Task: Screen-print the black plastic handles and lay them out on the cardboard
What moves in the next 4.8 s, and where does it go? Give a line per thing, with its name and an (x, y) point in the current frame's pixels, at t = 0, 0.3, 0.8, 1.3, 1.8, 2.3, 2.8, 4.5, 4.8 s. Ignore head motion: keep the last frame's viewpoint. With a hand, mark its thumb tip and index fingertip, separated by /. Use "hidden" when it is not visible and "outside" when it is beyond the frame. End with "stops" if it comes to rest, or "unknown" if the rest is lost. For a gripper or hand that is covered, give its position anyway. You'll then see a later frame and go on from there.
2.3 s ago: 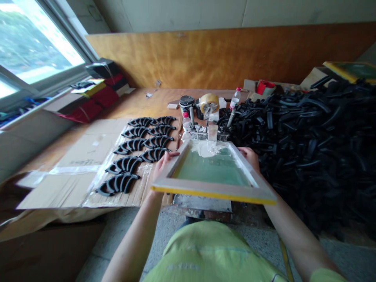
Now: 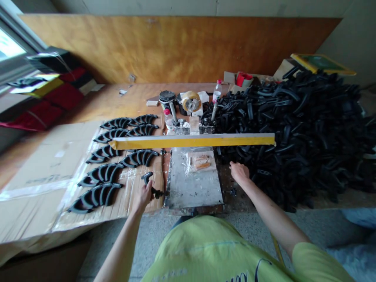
yellow-edged screen printing frame: (194, 141) (194, 141) (194, 141) (196, 169) (193, 179) (194, 179) (193, 139) (198, 172) (196, 176)
small wooden squeegee: (194, 125) (194, 125) (194, 125) (194, 125) (187, 164) (182, 159) (181, 130) (181, 130) (184, 146)
black plastic handle: (147, 179) (150, 185) stops
black plastic handle: hidden (236, 161) (195, 163) hidden hidden hidden (136, 193) stops
left hand: (154, 180)/(157, 189) (151, 184)/(152, 194) (151, 180)/(147, 187) (149, 160)/(162, 160) (170, 181)/(169, 175) (169, 181)/(168, 174) (138, 142)/(157, 139) (152, 166)/(162, 164) (171, 180)/(168, 173)
right hand: (228, 167)/(229, 167) (234, 169)/(236, 165) (206, 163)/(198, 161) (223, 146)/(218, 141) (199, 160)/(197, 162) (194, 158)/(191, 155) (212, 150)/(212, 147) (221, 148)/(216, 145) (194, 145)/(192, 140)

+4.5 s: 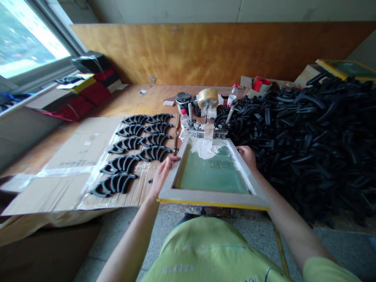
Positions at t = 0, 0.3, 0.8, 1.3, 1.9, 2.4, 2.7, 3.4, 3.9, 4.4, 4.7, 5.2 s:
yellow-edged screen printing frame: (211, 171) (208, 175) (207, 176) (211, 171) (217, 139) (217, 139) (217, 139) (218, 138) (208, 175) (208, 176) (208, 176) (220, 143)
small wooden squeegee: (209, 132) (206, 142) (203, 157) (208, 125) (208, 125) (208, 125) (208, 125) (208, 125) (207, 138) (202, 158) (201, 158) (206, 126)
black plastic handle: hidden hidden hidden hidden (189, 171) (147, 187) stops
black plastic handle: hidden hidden hidden hidden hidden hidden (246, 165) (207, 162) hidden hidden hidden (207, 161)
left hand: (170, 159)/(178, 159) (183, 176)/(180, 169) (183, 176)/(181, 170) (174, 161)/(179, 161) (194, 171)/(201, 176) (152, 188)/(153, 198) (150, 186)/(151, 196) (168, 130)/(181, 134) (183, 174)/(179, 167) (183, 174)/(181, 168) (183, 174)/(181, 168) (170, 137)/(176, 135)
right hand: (234, 151)/(229, 148) (208, 146)/(206, 140) (212, 160)/(208, 161) (221, 130)/(220, 123) (201, 177)/(198, 174) (243, 166)/(246, 169) (244, 168)/(246, 172) (215, 164)/(207, 160) (214, 142)/(212, 133) (210, 163)/(209, 165) (208, 161)/(204, 160) unknown

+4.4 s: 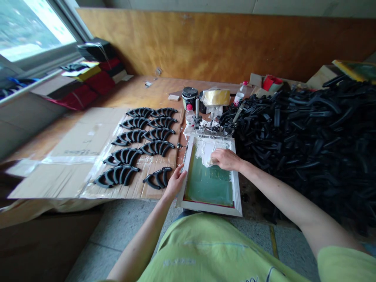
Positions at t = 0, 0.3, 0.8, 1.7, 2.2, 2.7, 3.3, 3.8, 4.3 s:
yellow-edged screen printing frame: (210, 175) (210, 174) (227, 143) (228, 137) (228, 137) (217, 167) (210, 174) (211, 174) (231, 139)
small wooden squeegee: (213, 159) (212, 158) (219, 125) (219, 125) (219, 125) (219, 125) (210, 162) (214, 154) (217, 122)
black plastic handle: hidden hidden (214, 160) (144, 184) stops
left hand: (186, 172)/(184, 165) (186, 172)/(184, 165) (177, 134)/(183, 132) (148, 185)/(152, 195) (170, 148)/(174, 152) (174, 151)/(184, 154) (185, 173)/(184, 167) (186, 172)/(184, 167) (176, 131)/(183, 132)

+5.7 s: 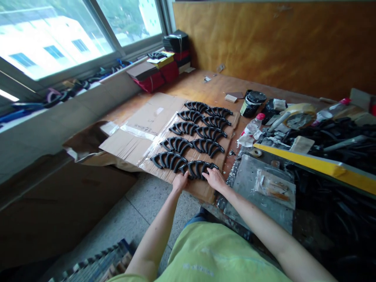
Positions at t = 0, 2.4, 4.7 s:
flattened cardboard sheet: (160, 139) (129, 136) (163, 140)
left hand: (188, 172)/(188, 180) (107, 176)/(106, 180) (174, 192)/(170, 192)
right hand: (203, 174)/(207, 171) (182, 143)/(185, 142) (234, 179)/(233, 175)

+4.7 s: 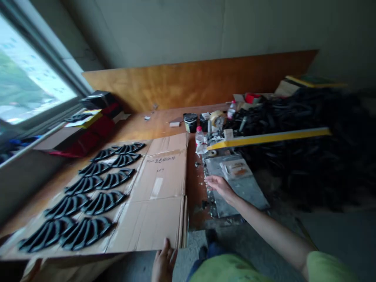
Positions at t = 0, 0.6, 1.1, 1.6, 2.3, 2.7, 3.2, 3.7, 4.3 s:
yellow-edged screen printing frame: (261, 139) (261, 139) (261, 139) (261, 139) (254, 172) (241, 181) (240, 182) (248, 160) (230, 150)
small wooden squeegee: (229, 134) (229, 134) (229, 134) (229, 134) (229, 134) (233, 153) (241, 168) (235, 137) (235, 137)
flattened cardboard sheet: (126, 196) (148, 183) (149, 188) stops
black plastic handle: hidden (299, 178) (291, 162) (232, 167) hidden hidden hidden hidden (216, 185)
left hand: (168, 241)/(164, 245) (191, 230)/(189, 231) (187, 229)/(180, 231) (203, 179)/(196, 179) (216, 168)/(216, 168) (220, 182)/(212, 178) (220, 181)/(212, 178) (216, 156)/(216, 155) (218, 184)/(220, 192)
right hand: (207, 182)/(206, 180) (296, 188)/(286, 182) (288, 165)/(282, 163) (230, 168)/(224, 163) (256, 149)/(253, 147) (232, 157)/(231, 157) (240, 169)/(238, 171) (252, 138)/(249, 136) (245, 178)/(244, 179)

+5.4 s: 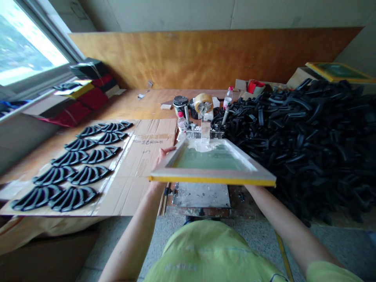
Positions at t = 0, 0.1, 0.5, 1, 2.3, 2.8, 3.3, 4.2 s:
yellow-edged screen printing frame: (210, 161) (209, 172) (206, 177) (206, 177) (210, 139) (210, 139) (207, 171) (204, 176)
small wooden squeegee: (206, 130) (206, 130) (204, 149) (205, 163) (208, 127) (208, 127) (208, 127) (203, 165)
black plastic handle: hidden hidden hidden hidden (258, 153) (209, 160) hidden hidden
left hand: (164, 152)/(175, 151) (168, 160)/(177, 160) (182, 178)/(180, 171) (181, 177)/(179, 171) unknown

